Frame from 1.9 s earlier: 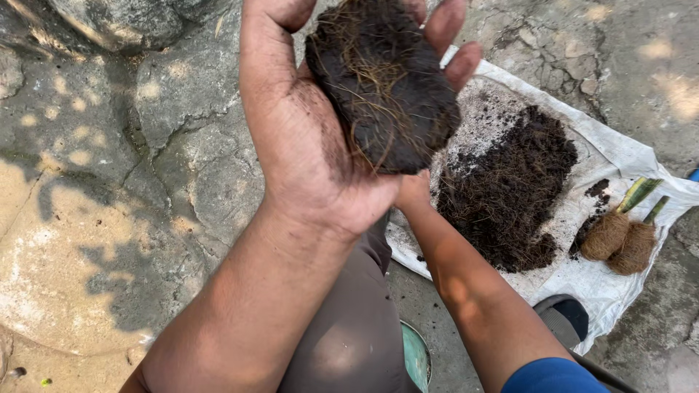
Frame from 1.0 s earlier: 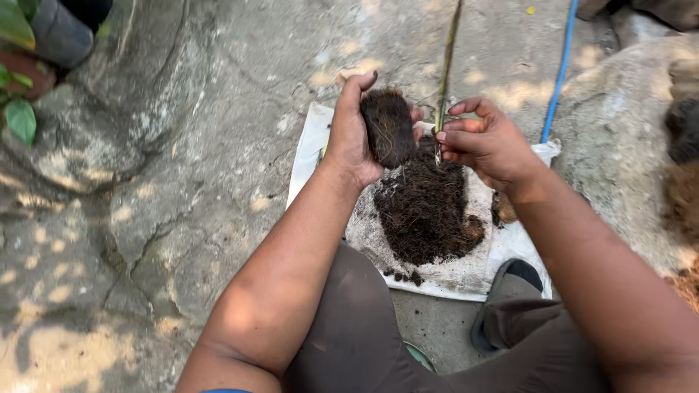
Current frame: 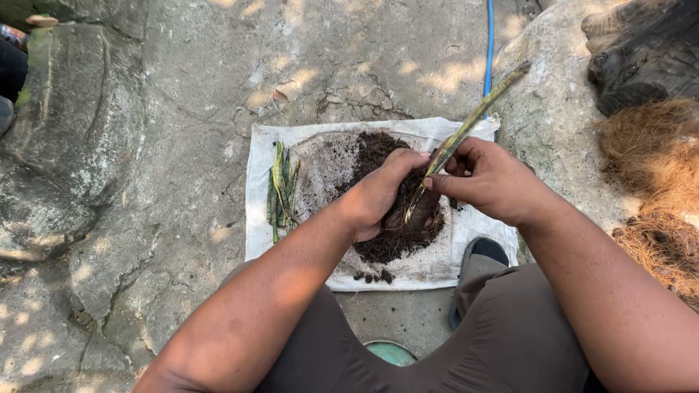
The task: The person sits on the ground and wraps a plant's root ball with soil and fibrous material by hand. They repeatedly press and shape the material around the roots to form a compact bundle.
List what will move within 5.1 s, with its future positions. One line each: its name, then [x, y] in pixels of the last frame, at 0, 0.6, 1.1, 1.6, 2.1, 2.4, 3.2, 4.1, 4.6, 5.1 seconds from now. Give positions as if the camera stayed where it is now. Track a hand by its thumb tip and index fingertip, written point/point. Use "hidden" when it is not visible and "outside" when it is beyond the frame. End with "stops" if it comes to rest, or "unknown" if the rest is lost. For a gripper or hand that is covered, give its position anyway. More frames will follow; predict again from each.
dark clump of soil and coconut fiber: [413, 205] [410, 211] [377, 181] [380, 179] [380, 177] [382, 177] [360, 176] [401, 198] [384, 186] [358, 194]
long green and yellow snake plant leaf: [467, 128] [435, 124] [367, 112] [364, 119] [365, 124] [366, 128] [349, 105] [380, 130] [347, 108] [316, 87]
handful of loose dark soil: hidden hidden hidden hidden hidden hidden [405, 190] [461, 145] [401, 176] hidden
left hand: [424, 149]/[433, 173] [418, 182]/[422, 163] [375, 145]/[383, 129] [371, 139]/[379, 123] [373, 142]/[381, 130] [373, 146]/[381, 132] [357, 137]/[365, 123] [392, 161]/[399, 147] [364, 150]/[376, 140] [337, 147]/[344, 141]
right hand: [431, 183]/[428, 168] [413, 199]/[421, 161] [426, 133]/[419, 138] [413, 186]/[426, 197] [416, 199]/[405, 181] [418, 189]/[408, 164] [407, 142]/[388, 146] [514, 106]/[466, 113] [413, 160]/[418, 132] [347, 240]/[360, 147]

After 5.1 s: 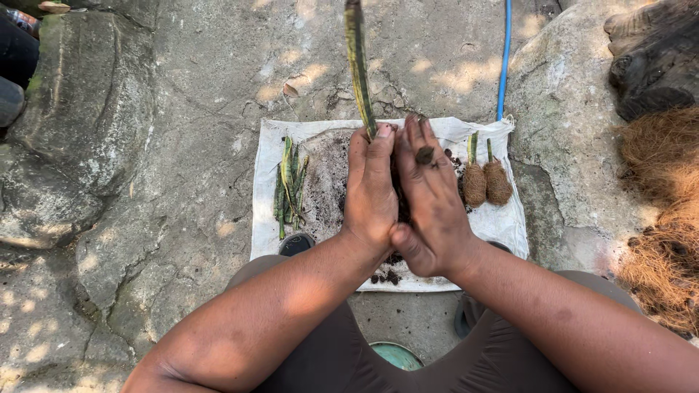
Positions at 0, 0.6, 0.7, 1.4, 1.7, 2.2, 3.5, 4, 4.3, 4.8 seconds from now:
dark clump of soil and coconut fiber: [400, 183] [406, 171] [401, 165] [417, 185] [418, 182] [412, 168] [411, 178] [412, 167] [407, 166] [416, 160]
long green and yellow snake plant leaf: [359, 72] [344, 68] [335, 54] [409, 62] [415, 63] [439, 70] [457, 75] [426, 63] [365, 61] [370, 61]
left hand: [378, 135]/[383, 130] [353, 113]/[391, 122] [350, 106]/[376, 113] [431, 157]/[430, 141] [444, 170]/[437, 147] [442, 174]/[433, 142] [436, 186]/[430, 137] [434, 172]/[424, 129] [418, 136]/[406, 114] [398, 107]/[415, 113]
right hand: [395, 229]/[407, 134] [453, 205]/[430, 154] [461, 176]/[451, 149] [457, 162]/[491, 186] [480, 148]/[509, 146] [442, 166]/[442, 146] [419, 161]/[413, 136] [418, 146]/[393, 157] [448, 134]/[400, 148] [484, 102]/[452, 97]

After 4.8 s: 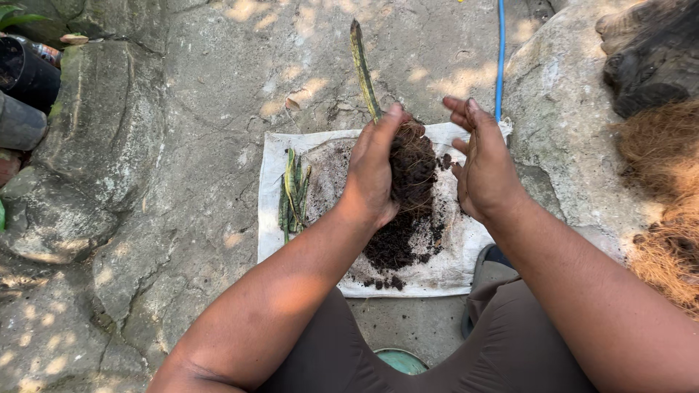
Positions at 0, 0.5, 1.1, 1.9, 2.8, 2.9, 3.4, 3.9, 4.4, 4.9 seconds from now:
dark clump of soil and coconut fiber: [412, 166] [438, 160] [421, 151] [427, 186] [435, 197] [433, 196] [431, 167] [428, 191] [427, 165] [423, 179]
long green and yellow snake plant leaf: [364, 74] [433, 67] [448, 52] [489, 73] [535, 74] [511, 75] [538, 63] [491, 69] [563, 120] [488, 77]
left hand: [392, 116]/[409, 121] [400, 160]/[398, 104] [361, 120]/[389, 106] [352, 152]/[405, 153] [351, 147]/[417, 152] [351, 145]/[411, 155] [348, 139]/[417, 133] [352, 145]/[418, 148] [346, 130]/[412, 118] [353, 158]/[409, 150]
right hand: [473, 107]/[444, 104] [414, 148]/[417, 146] [445, 118]/[413, 125] [416, 160]/[420, 152] [424, 160]/[432, 157] [416, 163]/[424, 163] [422, 154]/[428, 138] [419, 149]/[420, 169] [416, 154]/[427, 135] [412, 153]/[408, 163]

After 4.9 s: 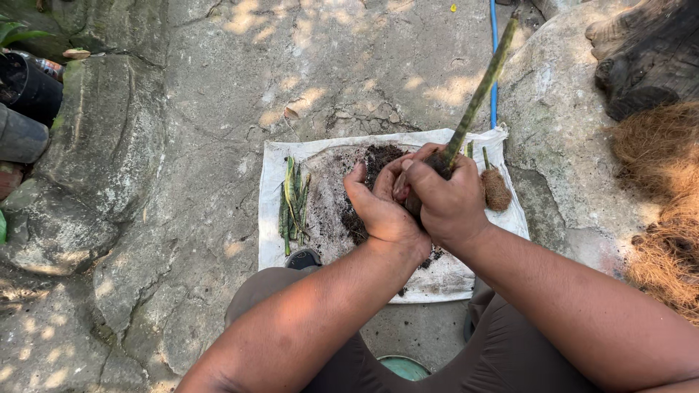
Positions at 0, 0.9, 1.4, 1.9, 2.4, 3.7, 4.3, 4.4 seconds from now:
dark clump of soil and coconut fiber: [424, 186] [425, 180] [430, 171] [433, 179] [428, 160] [437, 200] [430, 193] [431, 192]
long green and yellow snake plant leaf: [484, 85] [497, 80] [512, 60] [561, 105] [545, 57] [488, 70] [504, 82] [474, 74]
left hand: [354, 166]/[409, 157] [348, 151]/[398, 156] [375, 142]/[419, 148] [390, 157]/[423, 151] [398, 138]/[430, 136] [370, 164]/[424, 182] [354, 161]/[423, 151] [356, 164]/[426, 151]
right hand: [412, 160]/[408, 170] [405, 153]/[410, 155] [427, 154]/[429, 124] [416, 152]/[422, 158] [453, 132]/[432, 121] [432, 144]/[433, 175] [426, 159]/[418, 168] [418, 155]/[416, 164]

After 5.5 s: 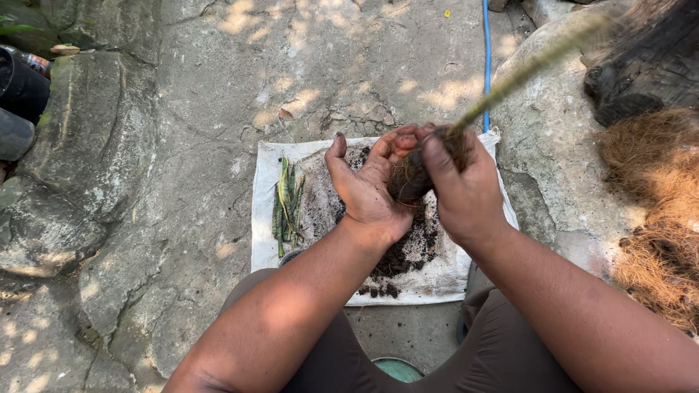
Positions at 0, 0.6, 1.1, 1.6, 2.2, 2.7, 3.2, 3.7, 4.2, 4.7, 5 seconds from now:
dark clump of soil and coconut fiber: [419, 170] [431, 175] [427, 187] [413, 160] [428, 185] [423, 187] [415, 163] [426, 190] [432, 181] [420, 166] [436, 186]
long green and yellow snake plant leaf: [522, 72] [536, 81] [479, 79] [474, 57] [499, 73] [505, 96] [490, 63] [489, 75] [472, 61] [492, 63] [502, 80]
left hand: [334, 143]/[407, 134] [345, 149]/[410, 147] [346, 157]/[404, 148] [328, 135]/[392, 125] [344, 156]/[400, 150] [347, 162]/[401, 152] [341, 146]/[395, 139] [363, 162]/[411, 165] [347, 152]/[407, 148] [336, 136]/[399, 135] [334, 154]/[397, 148]
right hand: [432, 143]/[424, 136] [452, 134]/[427, 141] [422, 155]/[421, 154] [436, 137]/[418, 130] [435, 143]/[423, 145] [414, 168]/[416, 161] [431, 136]/[421, 132] [419, 142]/[421, 146] [425, 155]/[430, 143] [419, 151]/[422, 136] [414, 171]/[425, 161]

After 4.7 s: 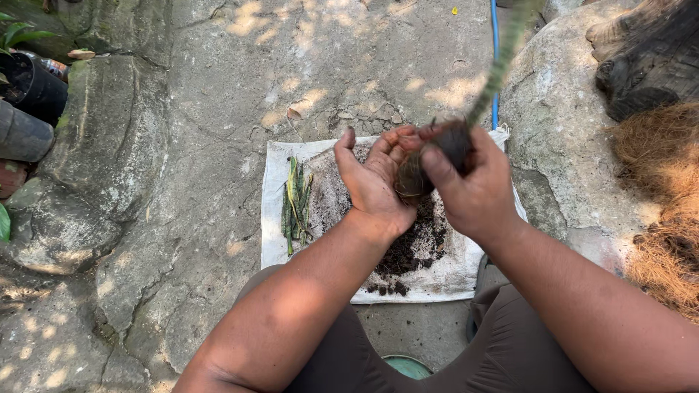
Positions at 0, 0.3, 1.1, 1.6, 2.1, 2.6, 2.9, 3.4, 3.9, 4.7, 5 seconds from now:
dark clump of soil and coconut fiber: [430, 164] [446, 183] [437, 197] [438, 174] [442, 205] [436, 199] [442, 163] [436, 194] [420, 163] [421, 169] [430, 181]
long green and yellow snake plant leaf: [502, 60] [512, 76] [502, 121] [585, 88] [568, 100] [541, 95] [569, 95] [547, 109] [483, 65] [467, 63] [473, 78]
left hand: [345, 135]/[409, 133] [344, 153]/[406, 146] [355, 155]/[419, 155] [352, 135]/[424, 131] [362, 161]/[425, 167] [364, 153]/[414, 158] [368, 132]/[422, 126] [352, 152]/[420, 147] [338, 124]/[409, 110] [343, 139]/[404, 130] [344, 155]/[401, 147]
right hand: [429, 149]/[432, 134] [424, 168]/[434, 158] [443, 143]/[439, 154] [458, 133]/[446, 135] [463, 132]/[461, 177] [447, 127]/[448, 167] [479, 115]/[456, 124] [442, 154]/[434, 170] [446, 139]/[430, 127] [429, 151]/[415, 136] [400, 186]/[407, 163]

